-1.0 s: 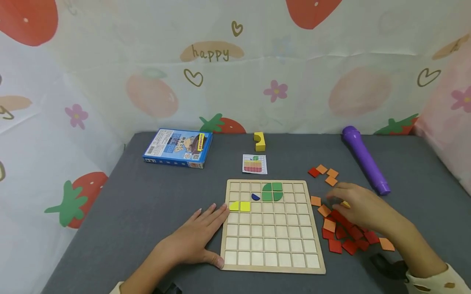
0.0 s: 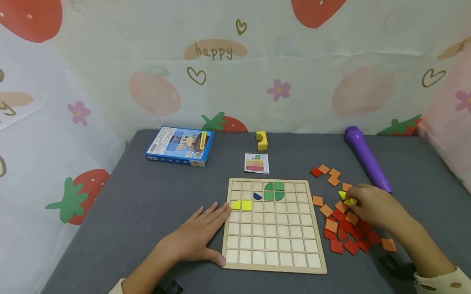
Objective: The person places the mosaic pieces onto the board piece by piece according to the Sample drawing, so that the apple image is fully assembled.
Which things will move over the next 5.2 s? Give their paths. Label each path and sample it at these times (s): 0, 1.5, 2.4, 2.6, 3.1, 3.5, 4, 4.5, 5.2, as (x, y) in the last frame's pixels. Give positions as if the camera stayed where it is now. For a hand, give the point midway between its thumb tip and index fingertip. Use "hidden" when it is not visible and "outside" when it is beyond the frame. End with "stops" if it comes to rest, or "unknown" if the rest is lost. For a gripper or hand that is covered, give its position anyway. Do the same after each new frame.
yellow quarter-circle tile: (350, 202) (263, 205) (259, 205) stops
yellow quarter-circle tile: (342, 194) (342, 194) (342, 194) (342, 194) (342, 194) (343, 194) (333, 195) (321, 197) (280, 207)
right hand: (335, 200) (258, 206) (256, 206) (256, 205) (287, 195) (329, 194) (324, 193) (309, 197) (274, 205)

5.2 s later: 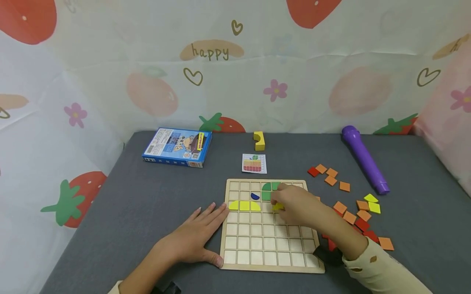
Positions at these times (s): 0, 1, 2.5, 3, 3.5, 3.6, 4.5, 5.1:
yellow quarter-circle tile: (277, 207) (267, 209) stops
orange square tile: (344, 186) (344, 186) (343, 186) (342, 183) (336, 182) (332, 183) (286, 205) (280, 207)
right hand: (272, 205) (264, 207) (330, 184) (328, 185) (320, 184) (317, 184) (280, 205) (274, 205)

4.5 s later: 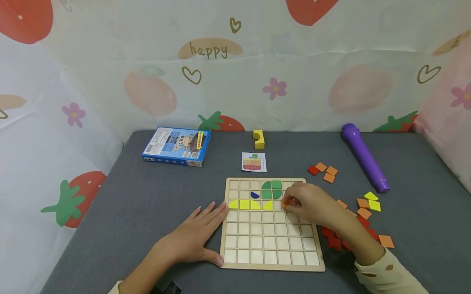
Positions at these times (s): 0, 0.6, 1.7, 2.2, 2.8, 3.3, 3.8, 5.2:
orange square tile: (329, 177) (329, 177) (328, 181) (325, 187) (321, 189) (308, 197) (292, 205) (289, 206)
right hand: (280, 204) (274, 204) (312, 184) (311, 187) (308, 190) (295, 197) (285, 204) (274, 205)

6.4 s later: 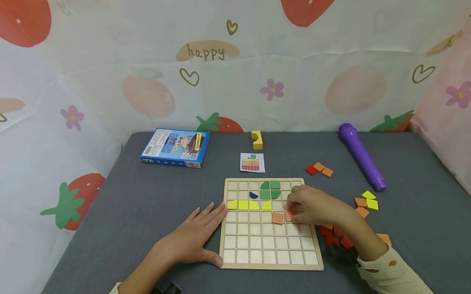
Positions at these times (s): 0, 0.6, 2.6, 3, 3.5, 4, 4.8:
yellow square tile: (372, 204) (372, 204) (351, 190) (289, 198) (277, 206) stops
yellow quarter-circle tile: (368, 194) (368, 194) (368, 194) (368, 194) (368, 194) (368, 194) (359, 191)
right hand: (284, 212) (273, 216) (336, 186) (281, 196) (272, 203) (276, 210) (309, 184)

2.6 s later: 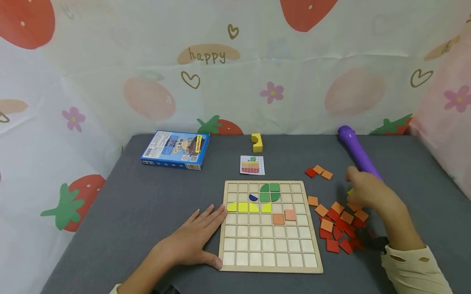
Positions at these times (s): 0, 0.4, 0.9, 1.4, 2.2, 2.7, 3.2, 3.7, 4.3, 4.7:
yellow square tile: (350, 193) (289, 201) (277, 209) stops
yellow quarter-circle tile: (366, 196) (366, 196) (366, 196) (366, 196) (358, 193) (355, 192) (355, 188) (303, 199) (288, 209) (287, 209)
right hand: (336, 188) (281, 198) (271, 205) (276, 212) (309, 186) (342, 189) (340, 187) (294, 199) (279, 205) (279, 205)

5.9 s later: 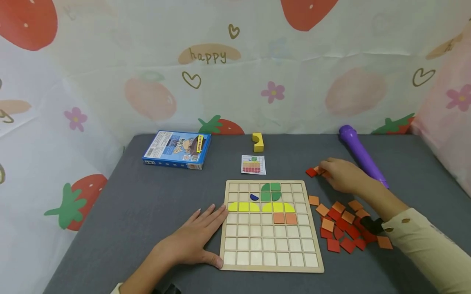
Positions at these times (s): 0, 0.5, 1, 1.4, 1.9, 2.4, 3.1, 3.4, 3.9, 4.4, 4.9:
orange square tile: (325, 174) (309, 182) (249, 215) (230, 221) (229, 219) stops
orange square tile: (318, 169) (318, 169) (318, 169) (318, 169) (318, 169) (311, 172) (301, 176) (253, 208) (243, 213) (244, 217) (244, 217)
right hand: (312, 173) (299, 183) (244, 213) (228, 218) (231, 224) (293, 171) (294, 177) (253, 205) (243, 210) (273, 209) (304, 200)

